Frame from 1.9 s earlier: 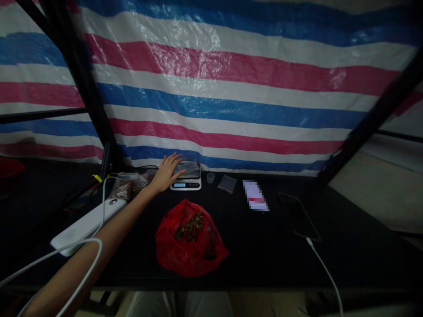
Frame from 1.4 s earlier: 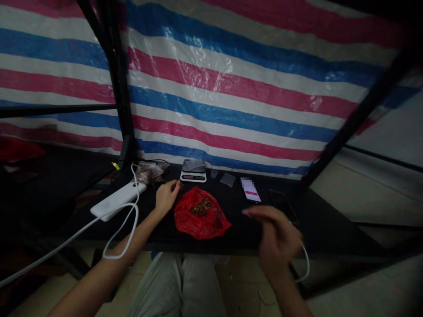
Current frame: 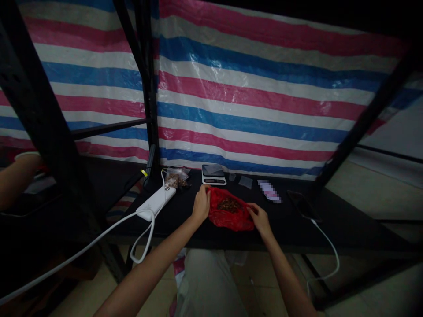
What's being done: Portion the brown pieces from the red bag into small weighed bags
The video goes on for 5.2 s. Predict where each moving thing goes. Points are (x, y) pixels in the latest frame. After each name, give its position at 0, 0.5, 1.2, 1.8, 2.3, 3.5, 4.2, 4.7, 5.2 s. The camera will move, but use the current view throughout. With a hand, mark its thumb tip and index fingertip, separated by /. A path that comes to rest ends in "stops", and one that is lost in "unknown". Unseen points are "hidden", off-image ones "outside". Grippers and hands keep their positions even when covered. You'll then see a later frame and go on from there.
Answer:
red plastic bag of brown pieces: (230, 210) (227, 208) (223, 204) (225, 202) (226, 204) (232, 188) (227, 191) (232, 194) (227, 198)
small clear plastic cup: (233, 178) (233, 178) (233, 178) (234, 174) hidden (229, 194) (232, 187) (232, 189) (229, 189)
left hand: (209, 192)/(212, 189) (211, 194)/(212, 192) (200, 189)/(200, 188) (199, 199)/(193, 191) (215, 197)/(210, 201) (221, 180)/(224, 185) (208, 188)/(207, 187) (221, 188)/(223, 187) (209, 167)/(210, 167)
right hand: (248, 207)/(245, 205) (246, 207)/(243, 206) (244, 192)/(247, 187) (234, 173)/(235, 171) (237, 195)/(229, 196) (231, 196)/(226, 188) (234, 187)/(232, 182) (233, 188)/(231, 182) (231, 190)/(229, 182)

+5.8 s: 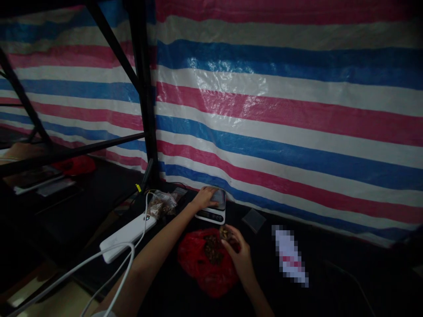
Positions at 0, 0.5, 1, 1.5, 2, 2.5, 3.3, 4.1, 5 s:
red plastic bag of brown pieces: (209, 260) (209, 260) (209, 260) (209, 260) (209, 260) (209, 260) (204, 265) (209, 271) (210, 269)
small clear plastic cup: (227, 233) (231, 233) (227, 218) (220, 217) (218, 213) (225, 251) (214, 253) (222, 240) (231, 219)
small clear zip bag: (217, 197) (213, 212) (213, 218) (212, 219) (212, 217) (213, 197) (209, 198) (209, 198) (217, 198)
left hand: (218, 204)/(219, 190) (218, 228)/(216, 205) (219, 230)/(218, 210) (218, 230)/(217, 212) (218, 226)/(218, 212) (217, 200)/(217, 192) (202, 238)/(203, 239) (204, 238)/(204, 240) (219, 205)/(220, 195)
right hand: (223, 240)/(225, 226) (228, 238)/(231, 225) (226, 222)/(226, 210) (222, 219)/(216, 211) (227, 218)/(217, 210) (227, 255)/(221, 247) (216, 259)/(212, 247) (222, 244)/(222, 230) (230, 223)/(232, 213)

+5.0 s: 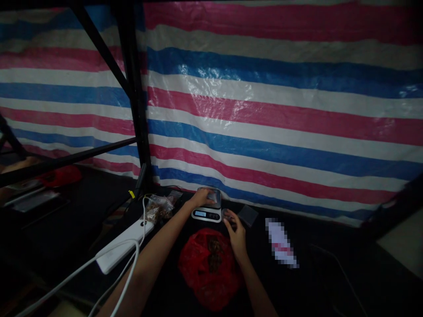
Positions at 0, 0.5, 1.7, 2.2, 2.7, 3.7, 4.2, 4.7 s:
red plastic bag of brown pieces: (210, 267) (210, 267) (210, 267) (206, 268) (207, 263) (206, 259) stops
small clear plastic cup: (227, 216) (228, 208) (226, 248) (222, 255) (218, 262) (222, 244) (233, 213) (228, 211)
left hand: (215, 204)/(216, 194) (219, 208)/(218, 198) (211, 214)/(212, 205) (201, 236)/(205, 234) (201, 231)/(206, 233) (204, 228)/(207, 227) (199, 206)/(200, 204) (215, 200)/(215, 194)
right hand: (226, 220)/(227, 210) (229, 212)/(229, 201) (230, 250)/(223, 245) (223, 246)/(215, 242) (217, 268)/(219, 260) (224, 253)/(223, 240) (232, 215)/(235, 208) (229, 216)/(231, 208)

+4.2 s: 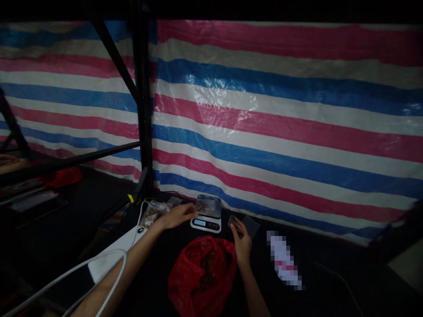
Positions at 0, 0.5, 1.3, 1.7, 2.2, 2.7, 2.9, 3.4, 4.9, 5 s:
red plastic bag of brown pieces: (202, 275) (202, 275) (202, 275) (202, 275) (202, 275) (208, 285) (210, 290) (211, 276) (228, 287) (228, 287)
small clear plastic cup: (233, 223) (229, 221) (214, 197) (217, 206) (212, 266) (216, 267) (217, 267) (221, 267) (236, 209) (231, 205)
small clear zip bag: (208, 206) (213, 206) (210, 206) (210, 203) (208, 206) (207, 206) (207, 206) (207, 206) (217, 210) (217, 212)
left hand: (199, 215)/(201, 213) (216, 208)/(215, 202) (211, 202)/(215, 203) (216, 199)/(215, 193) (211, 218)/(210, 212) (205, 253)/(204, 254) (206, 253)/(208, 253) (214, 240)/(216, 246) (220, 213)/(224, 207) (220, 213)/(225, 208)
right hand: (232, 225)/(235, 218) (229, 226)/(231, 218) (219, 198)/(213, 195) (220, 212)/(216, 202) (216, 277)/(210, 261) (232, 285)/(224, 268) (228, 286)/(222, 273) (222, 278)/(218, 262) (234, 213)/(237, 204) (231, 209)/(230, 199)

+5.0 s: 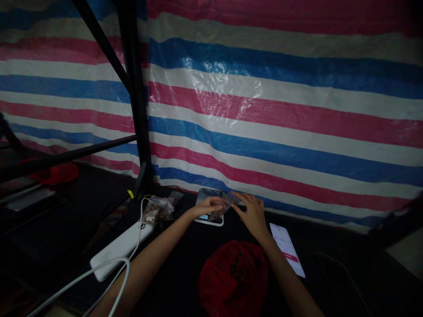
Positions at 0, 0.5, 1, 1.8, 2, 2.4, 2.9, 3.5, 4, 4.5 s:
red plastic bag of brown pieces: (233, 278) (233, 278) (233, 278) (230, 272) (227, 269) (223, 269) (232, 277) (229, 275) stops
small clear plastic cup: (234, 199) (229, 200) (244, 256) (234, 272) (228, 270) (221, 264) (234, 233) (240, 212) (232, 198) (235, 203)
small clear zip bag: (220, 207) (217, 210) (215, 201) (210, 202) (210, 202) (210, 202) (210, 202) (214, 200) (217, 203) (219, 210)
left hand: (223, 208)/(228, 203) (224, 208)/(228, 202) (222, 207)/(218, 188) (206, 255)/(209, 255) (209, 249)/(213, 250) (201, 244)/(201, 244) (205, 256)/(205, 253) (217, 205)/(219, 195) (221, 207)/(220, 198) (224, 224)/(223, 200)
right hand: (234, 204)/(233, 193) (237, 206)/(226, 196) (250, 263)/(241, 246) (242, 278)/(233, 266) (232, 277)/(223, 261) (223, 276)/(221, 257) (233, 242)/(232, 226) (239, 218)/(239, 207) (233, 202)/(231, 193) (236, 205)/(235, 197)

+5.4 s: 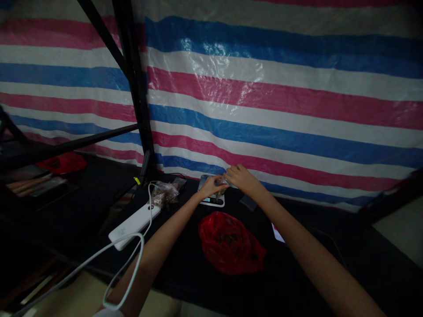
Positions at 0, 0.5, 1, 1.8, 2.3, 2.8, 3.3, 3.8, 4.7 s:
red plastic bag of brown pieces: (230, 243) (230, 243) (230, 243) (227, 239) (221, 239) stops
small clear plastic cup: (225, 179) (240, 225) (240, 240) (232, 236) (239, 225) (235, 192) (230, 179) (234, 180) (240, 204)
small clear zip bag: (217, 187) (210, 183) (209, 183) (209, 183) (209, 183) (212, 183) (219, 187) (217, 187) (211, 185)
left hand: (228, 186)/(226, 180) (213, 185)/(211, 176) (223, 231)/(225, 210) (223, 215)/(224, 218) (214, 204)/(211, 196) (215, 184)/(214, 179) (226, 186)/(227, 183) (224, 186)/(226, 180) (192, 188)/(196, 188)
right hand: (230, 178)/(224, 178) (242, 229)/(234, 218) (239, 244)/(236, 235) (233, 240)/(230, 229) (240, 232)/(238, 219) (237, 196)/(235, 187) (231, 180)/(226, 172) (238, 183)/(232, 175) (246, 205)/(252, 198)

